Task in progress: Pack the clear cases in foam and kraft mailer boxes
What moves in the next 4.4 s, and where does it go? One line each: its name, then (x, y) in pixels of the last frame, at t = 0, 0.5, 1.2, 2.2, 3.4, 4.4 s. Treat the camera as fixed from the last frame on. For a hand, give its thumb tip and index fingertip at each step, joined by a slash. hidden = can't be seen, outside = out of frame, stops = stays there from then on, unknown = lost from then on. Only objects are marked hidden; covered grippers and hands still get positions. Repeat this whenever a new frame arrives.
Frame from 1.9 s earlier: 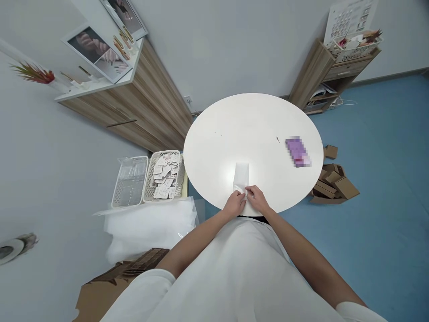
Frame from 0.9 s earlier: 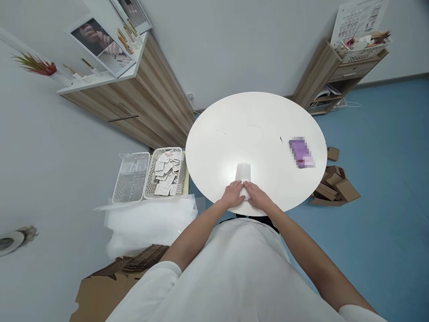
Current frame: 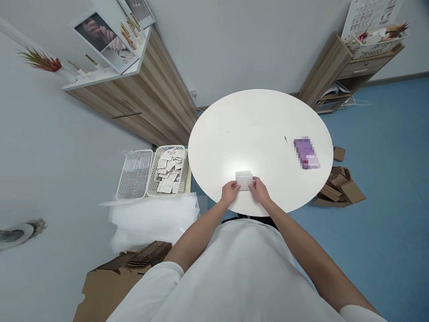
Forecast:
white foam-wrapped case: (244, 182) (244, 182) (244, 183) (199, 160) stops
kraft mailer box: (107, 292) (107, 292) (107, 292) (107, 292) (107, 292) (117, 314)
left hand: (240, 187)/(239, 185) (238, 186)/(235, 185) (238, 188)/(235, 183) (197, 171)/(195, 163) (187, 248)/(180, 239) outside
right hand: (250, 186)/(251, 180) (252, 187)/(254, 182) (254, 185)/(251, 177) (200, 170)/(205, 159) (196, 223)/(196, 218) (142, 267)/(142, 262)

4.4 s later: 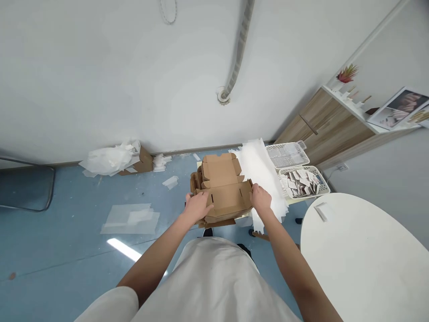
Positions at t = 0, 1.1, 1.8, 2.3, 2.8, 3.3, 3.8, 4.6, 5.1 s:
kraft mailer box: (223, 185) (224, 184) (231, 186) (245, 193) (314, 230) (362, 291) (358, 293) (355, 287) (346, 280)
left hand: (212, 205)/(210, 194) (234, 205)/(235, 209) (237, 215)/(238, 217) (229, 202)/(221, 186) (289, 233)/(286, 224) (335, 277)/(338, 273) (334, 265)/(338, 264) (324, 277)/(334, 280) (331, 275)/(347, 276)
right hand: (252, 193)/(253, 191) (250, 197)/(251, 192) (254, 200)/(253, 199) (277, 211)/(277, 200) (364, 285)/(363, 268) outside outside outside (379, 308)/(373, 301)

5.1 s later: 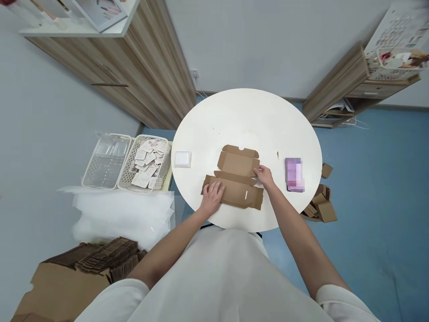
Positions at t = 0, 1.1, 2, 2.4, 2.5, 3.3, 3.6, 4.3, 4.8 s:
kraft mailer box: (236, 179) (229, 189) (228, 190) (226, 191) (226, 191) (225, 192) (223, 193) (230, 191) (237, 190)
left hand: (220, 201)/(226, 187) (218, 208)/(226, 188) (205, 203)/(206, 195) (206, 206)/(208, 198) (213, 210)/(209, 197) (207, 201)/(207, 197) (212, 221)/(211, 190) (219, 219)/(218, 189) (231, 222)/(226, 191)
right hand: (255, 171)/(254, 168) (233, 215)/(236, 189) (235, 214)/(235, 190) (233, 215)/(233, 191) (232, 215)/(232, 190) (228, 220)/(229, 193) (228, 219)/(229, 193) (253, 209)/(258, 201) (253, 205)/(255, 202)

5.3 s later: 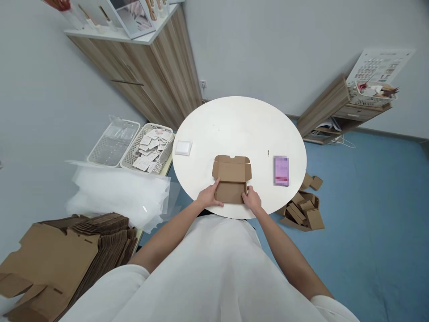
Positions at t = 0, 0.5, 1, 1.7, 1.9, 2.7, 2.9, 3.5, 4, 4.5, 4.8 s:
white foam-wrapped case: (183, 148) (183, 148) (183, 148) (183, 148) (182, 148) (189, 160) (200, 162) (234, 181) (234, 181) (227, 177) (223, 169)
kraft mailer box: (231, 181) (232, 179) (236, 171) stops
left hand: (224, 206)/(220, 179) (220, 194)/(217, 186) (221, 189)/(221, 178) (179, 161)/(177, 156) (178, 154)/(175, 147) (186, 165)/(186, 160) (197, 169)/(196, 162) (227, 186)/(229, 178) (227, 192)/(229, 183) unknown
right hand: (244, 193)/(246, 190) (245, 195)/(246, 190) (247, 190)/(249, 184) (197, 164)/(200, 160) (193, 154)/(197, 151) (195, 165)/(198, 163) (207, 170)/(210, 167) (240, 190)/(240, 183) (236, 190)/(237, 183) (234, 185)/(234, 178) (248, 176)/(250, 172)

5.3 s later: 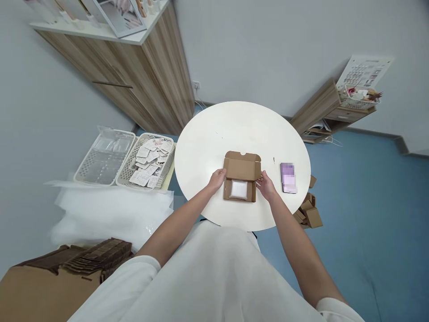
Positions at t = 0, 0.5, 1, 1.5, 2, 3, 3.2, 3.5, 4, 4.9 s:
kraft mailer box: (241, 178) (239, 170) (237, 175) (235, 185) (234, 190) stops
left hand: (225, 169)/(227, 172) (225, 163)/(228, 164) (214, 165)/(224, 171) (222, 180)/(221, 185) (220, 193)/(215, 195) (222, 206)/(220, 189) (223, 202)/(220, 185) (221, 192)/(221, 181) (221, 194)/(223, 182) (219, 194)/(220, 184)
right hand: (265, 171)/(256, 170) (265, 167)/(255, 163) (264, 173)/(253, 172) (258, 188)/(250, 188) (249, 199)/(252, 200) (245, 210)/(251, 194) (252, 204)/(253, 191) (254, 194)/(250, 189) (254, 193)/(250, 190) (251, 199)/(250, 190)

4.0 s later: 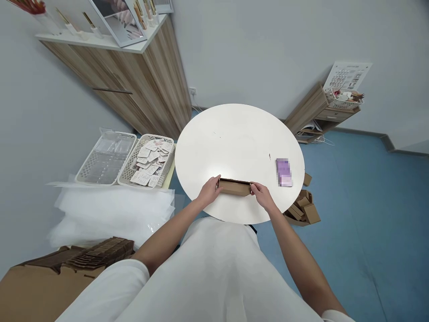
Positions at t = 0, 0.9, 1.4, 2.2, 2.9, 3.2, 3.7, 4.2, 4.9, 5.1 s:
kraft mailer box: (235, 187) (234, 188) (237, 186) (244, 195) (250, 201) (274, 210) (305, 205) stops
left hand: (222, 188)/(223, 176) (219, 188)/(220, 180) (221, 196)/(222, 183) (229, 200)/(224, 185) (269, 194)/(260, 193) (313, 202)/(299, 199) (341, 217)/(328, 200) (309, 213)/(303, 203) (221, 211)/(218, 203) (207, 212)/(205, 206)
right hand: (252, 185)/(248, 184) (250, 191)/(249, 184) (247, 198)/(250, 189) (251, 199)/(252, 192) (291, 203)/(288, 196) (329, 213)/(328, 207) (348, 231)/(354, 227) (318, 218)/(318, 210) (237, 211)/(233, 204) (223, 211)/(220, 205)

